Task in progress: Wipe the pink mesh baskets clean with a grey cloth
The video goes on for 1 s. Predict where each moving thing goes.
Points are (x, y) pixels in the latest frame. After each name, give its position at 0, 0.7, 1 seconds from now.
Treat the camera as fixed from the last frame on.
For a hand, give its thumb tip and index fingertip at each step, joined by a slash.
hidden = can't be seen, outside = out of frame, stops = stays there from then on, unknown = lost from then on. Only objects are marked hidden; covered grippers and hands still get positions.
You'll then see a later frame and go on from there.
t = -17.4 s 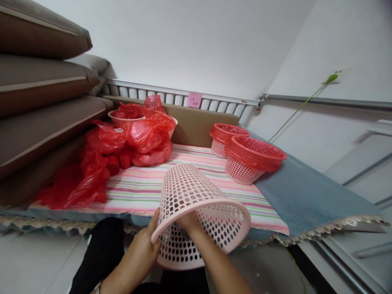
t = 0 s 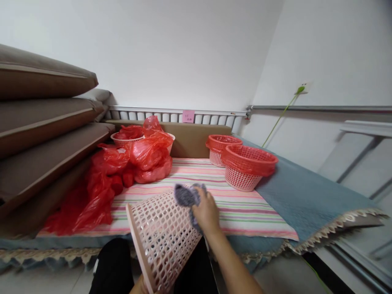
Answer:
pale pink mesh basket: (164, 238) (162, 236) (172, 227)
grey cloth: (189, 200) (169, 206) (134, 232)
left hand: (166, 285)/(169, 250) (156, 266)/(161, 228) (157, 267)/(158, 237)
right hand: (197, 207)/(194, 189) (175, 221)/(168, 200) (145, 257)/(130, 229)

